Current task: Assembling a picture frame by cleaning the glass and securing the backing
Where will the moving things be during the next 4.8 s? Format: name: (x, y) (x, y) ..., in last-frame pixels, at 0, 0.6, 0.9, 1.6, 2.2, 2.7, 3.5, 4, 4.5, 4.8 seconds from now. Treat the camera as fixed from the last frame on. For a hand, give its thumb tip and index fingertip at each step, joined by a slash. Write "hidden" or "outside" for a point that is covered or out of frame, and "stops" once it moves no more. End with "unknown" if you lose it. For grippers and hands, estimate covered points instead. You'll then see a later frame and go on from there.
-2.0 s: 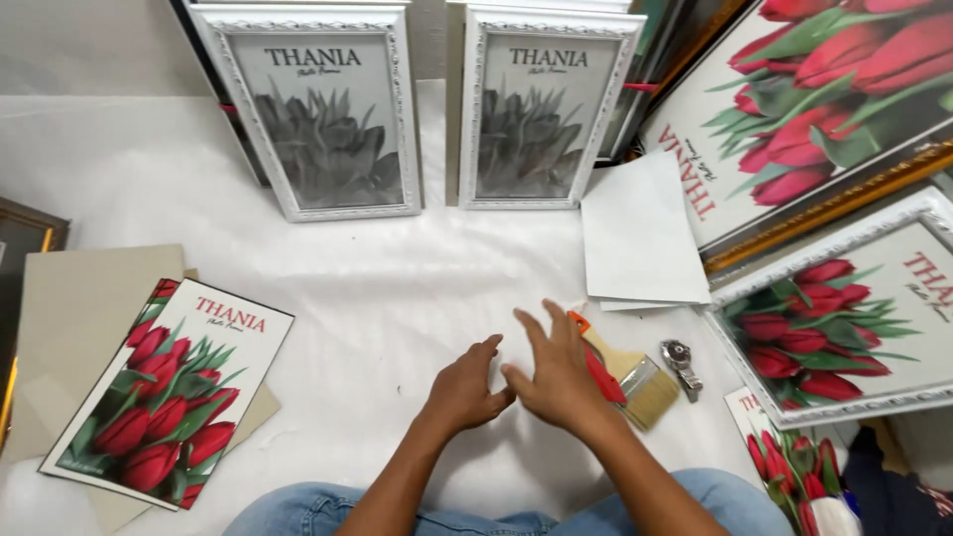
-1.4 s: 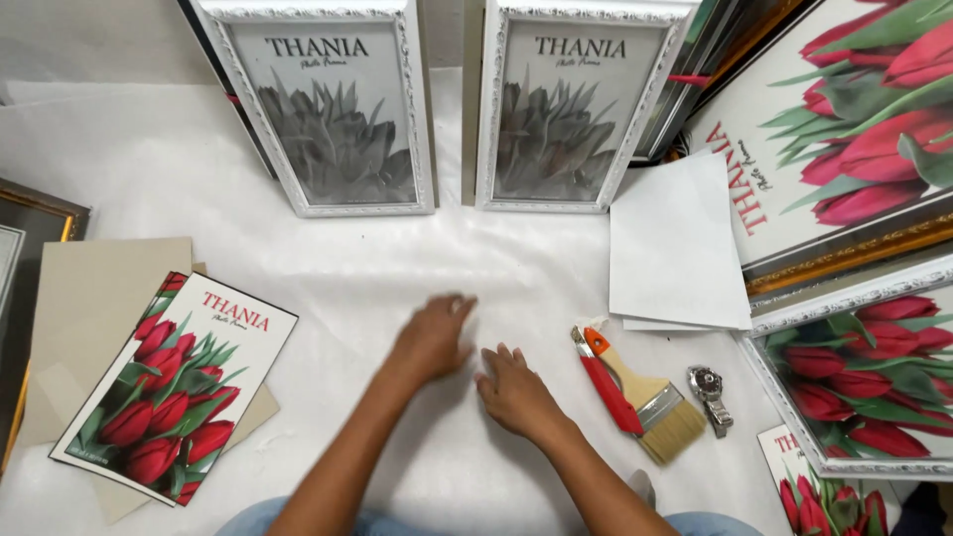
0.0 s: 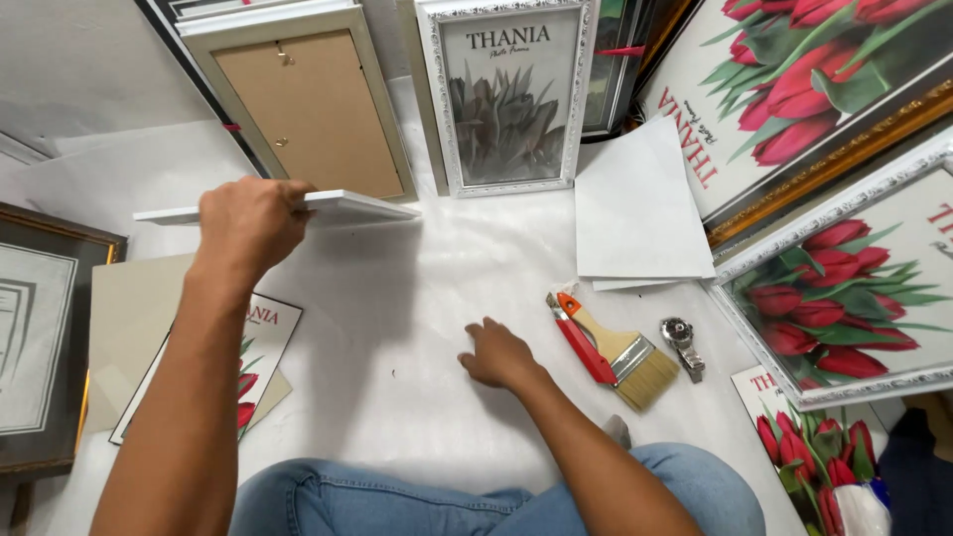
white picture frame with gray-beige back: (305, 207) (345, 403) (335, 343) (438, 342) (449, 355) stops
red utility knife: (582, 342) (582, 342) (582, 342) (582, 342) (582, 342) (582, 342) (567, 356) (582, 354) (531, 286) (526, 284)
brown backing board: hidden (352, 389) (343, 337) (439, 342) (447, 354) stops
left hand: (300, 213)/(302, 209) (265, 495)/(284, 463) (178, 441)/(156, 372) (339, 341)/(328, 339) (360, 359)/(352, 343) (364, 363)/(346, 342) (355, 352)/(342, 343) stops
right hand: (466, 358)/(472, 330) (492, 317)/(479, 320) (523, 292)/(503, 265) (516, 329)/(537, 319) (550, 329)/(563, 321) (585, 337)/(592, 341) (557, 365)/(587, 358) (571, 357)/(593, 348) (552, 284)/(543, 276) (523, 293)/(530, 279)

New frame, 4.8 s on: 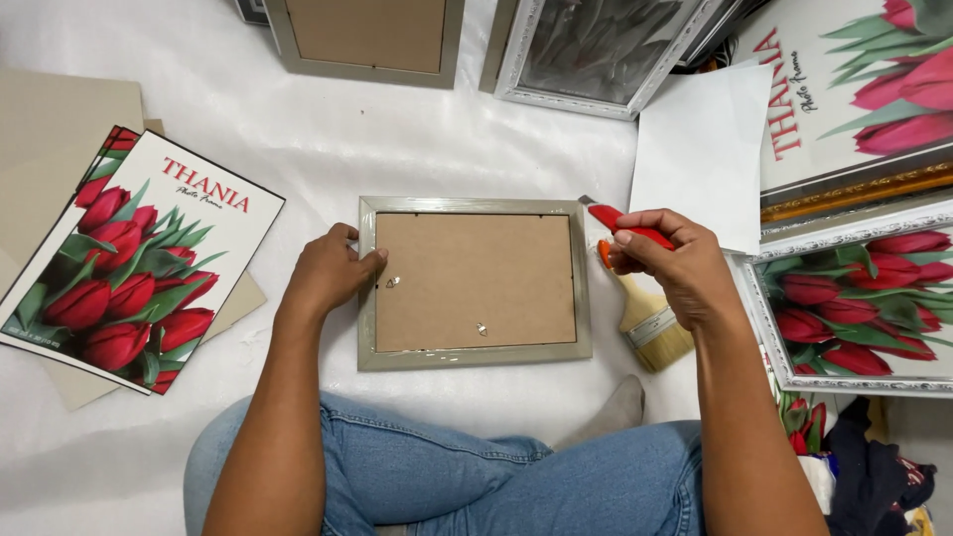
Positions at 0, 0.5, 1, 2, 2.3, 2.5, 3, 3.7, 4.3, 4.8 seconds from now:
red utility knife: (628, 228) (627, 201) (624, 232) (605, 299) (605, 322) (602, 321) (379, 257) (311, 340) (439, 327) (454, 304)
left hand: (380, 259)/(353, 245) (379, 271)/(353, 245) (381, 278)/(355, 267) (383, 273)/(356, 269) (382, 269)/(357, 267) (380, 263)/(353, 271) (368, 267)/(356, 251) (350, 262)/(359, 261) (374, 289)/(364, 279) (384, 286)/(362, 277)
right hand: (621, 237)/(624, 221) (615, 256)/(629, 216) (622, 244)/(631, 246) (627, 321)/(624, 302) (628, 342)/(625, 326) (631, 334)/(627, 332) (419, 264)/(422, 236) (388, 327)/(396, 302) (523, 317)/(504, 307) (496, 321)/(475, 316)

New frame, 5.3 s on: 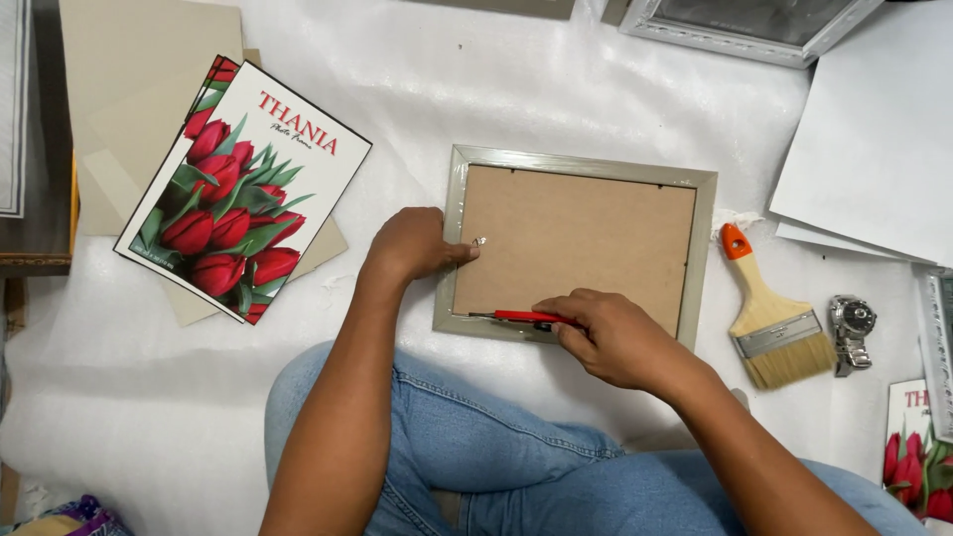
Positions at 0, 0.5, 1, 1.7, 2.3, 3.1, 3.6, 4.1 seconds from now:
red utility knife: (530, 319) (672, 326) (766, 266) (547, 204) (733, 221) (731, 310) (737, 338) (737, 338)
left hand: (469, 259)/(440, 240) (476, 256)/(438, 249) (481, 255)/(434, 247) (479, 233)/(438, 201) (480, 243)/(441, 202) (473, 250)/(450, 233) (479, 249)/(451, 222) (479, 256)/(447, 226)
right hand: (563, 325)/(542, 314) (704, 329)/(694, 328) (799, 284)/(784, 277) (586, 218)/(561, 191) (766, 248)/(750, 211) (724, 313)/(759, 295) (702, 272)/(723, 289) (694, 273)/(715, 283)

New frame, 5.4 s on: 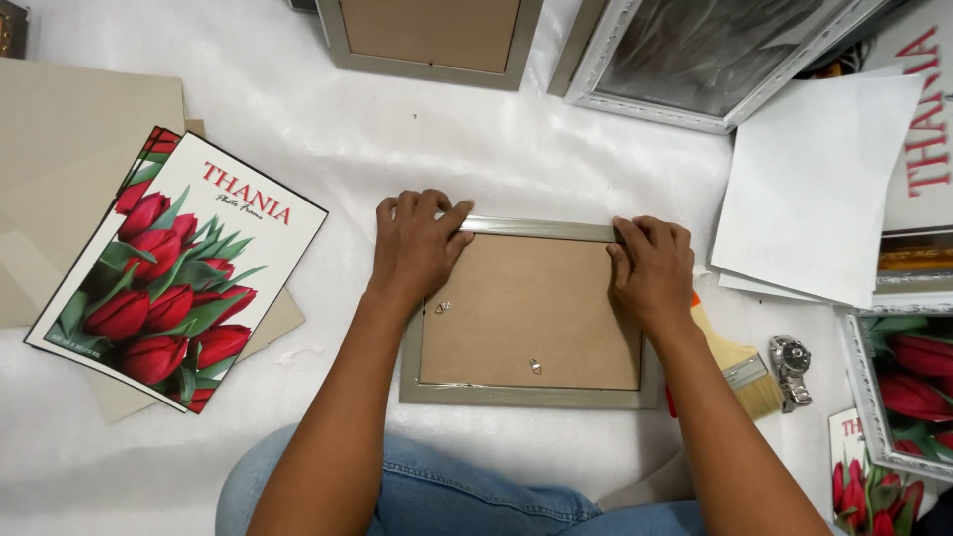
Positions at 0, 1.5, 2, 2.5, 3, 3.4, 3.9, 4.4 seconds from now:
left hand: (465, 235)/(466, 209) (458, 242)/(444, 210) (440, 333)/(429, 327) (431, 316)/(419, 309) (430, 314)/(418, 315) (431, 314)/(422, 323) (434, 314)/(427, 325) (432, 305)/(430, 312)
right hand: (611, 244)/(615, 222) (637, 247)/(652, 215) (682, 362)/(687, 360) (674, 349)/(692, 337) (646, 353)/(659, 341) (641, 355)/(648, 350) (629, 359)/(642, 358) (636, 354)/(642, 349)

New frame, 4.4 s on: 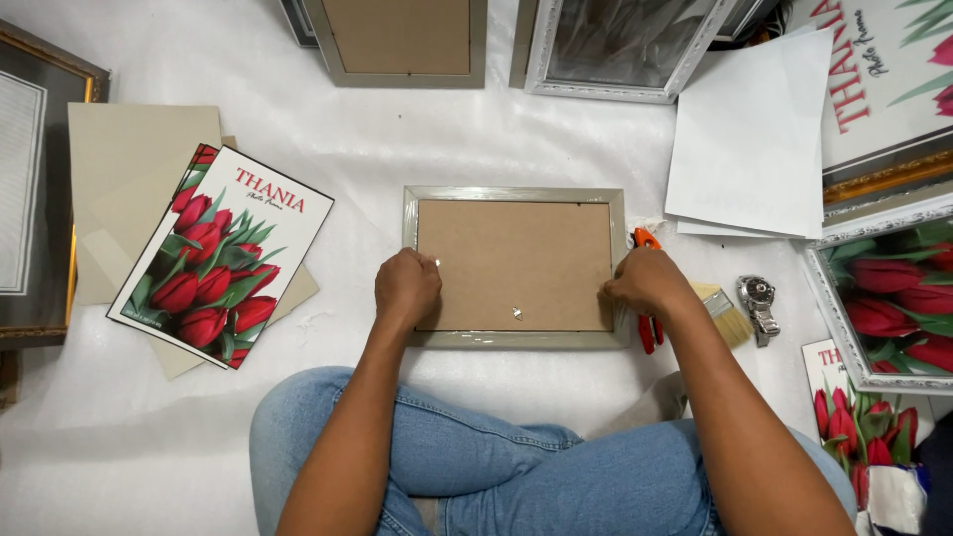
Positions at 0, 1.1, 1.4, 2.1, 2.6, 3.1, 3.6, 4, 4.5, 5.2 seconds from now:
brown backing board: (515, 266) (515, 266) (509, 263) (516, 269) (517, 265) (494, 258) (303, 137) (269, 190) (297, 184) (297, 184)
left hand: (425, 263)/(426, 273) (425, 273)/(420, 266) (426, 269)/(419, 265) (440, 242)/(432, 257) (439, 232)/(439, 251) (415, 219)/(427, 232) (214, 227)/(232, 208) (215, 269)/(227, 250) (417, 243)/(381, 232) (426, 236)/(405, 248)
right hand: (612, 289)/(619, 289) (492, 388)/(487, 345) (490, 381)/(486, 345) (497, 373)/(491, 353) (498, 376)/(494, 356) (493, 385)/(490, 357) (493, 384)/(491, 355) (498, 392)/(491, 361) (570, 280)/(580, 252) (599, 235)/(633, 211)

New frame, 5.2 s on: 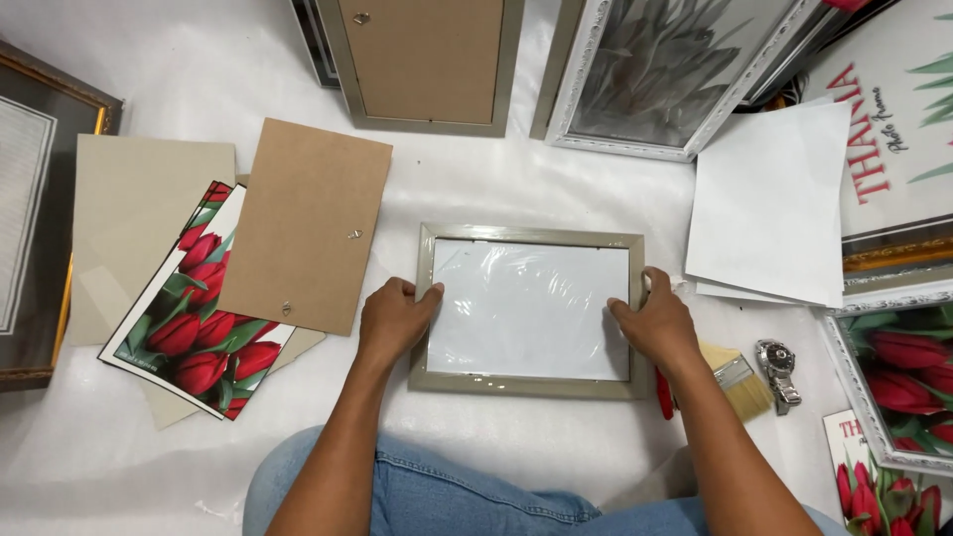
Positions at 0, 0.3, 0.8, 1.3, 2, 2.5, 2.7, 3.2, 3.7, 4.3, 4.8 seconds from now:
white picture frame with gray-beige back: (529, 311) (527, 277) stops
clear plastic film: (529, 310) (527, 277) (527, 277) (530, 278) (550, 300) (550, 356) (548, 390) (495, 428) stops
white-backed paper insert with gray tulip print: (529, 310) (527, 277) (528, 277) (528, 270) (528, 270) (528, 270) (528, 270) (528, 270) (516, 274) (540, 279) (940, 144)
left hand: (438, 291)/(414, 300) (435, 279)/(407, 256) (461, 282)/(434, 239) (465, 281)/(468, 277) (481, 315)/(485, 315) (468, 358)/(477, 361) (479, 348)/(483, 338) (456, 311)/(433, 242) (460, 308)/(440, 246) (468, 306)/(429, 235) (477, 343)/(425, 238)
right hand: (615, 300)/(650, 275) (622, 281)/(646, 258) (590, 310)/(626, 270) (591, 303)/(596, 275) (603, 286)/(646, 257) (630, 269)/(614, 261) (606, 290)/(614, 274) (577, 324)/(621, 265) (569, 317)/(590, 275) (595, 299)/(632, 247) (909, 263)/(925, 238)

